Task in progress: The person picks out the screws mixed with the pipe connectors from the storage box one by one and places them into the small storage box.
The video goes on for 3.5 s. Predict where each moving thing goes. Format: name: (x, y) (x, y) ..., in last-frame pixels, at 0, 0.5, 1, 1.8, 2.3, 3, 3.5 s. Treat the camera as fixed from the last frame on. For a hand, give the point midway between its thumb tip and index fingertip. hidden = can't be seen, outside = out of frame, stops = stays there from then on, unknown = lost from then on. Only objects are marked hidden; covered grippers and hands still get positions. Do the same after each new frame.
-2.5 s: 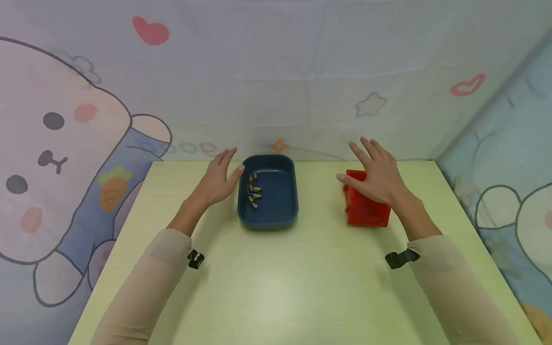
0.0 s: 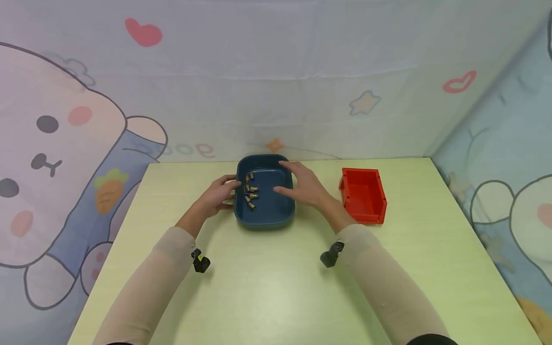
right hand: (275, 176) (269, 177) (263, 176) (261, 178) stops

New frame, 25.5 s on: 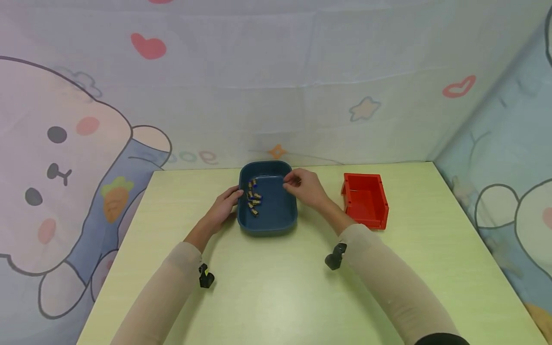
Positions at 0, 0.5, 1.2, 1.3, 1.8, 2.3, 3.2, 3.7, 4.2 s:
right hand: (283, 183) (276, 184) (269, 186) (268, 187) (262, 188) (257, 187) (250, 193) (250, 196) (250, 198)

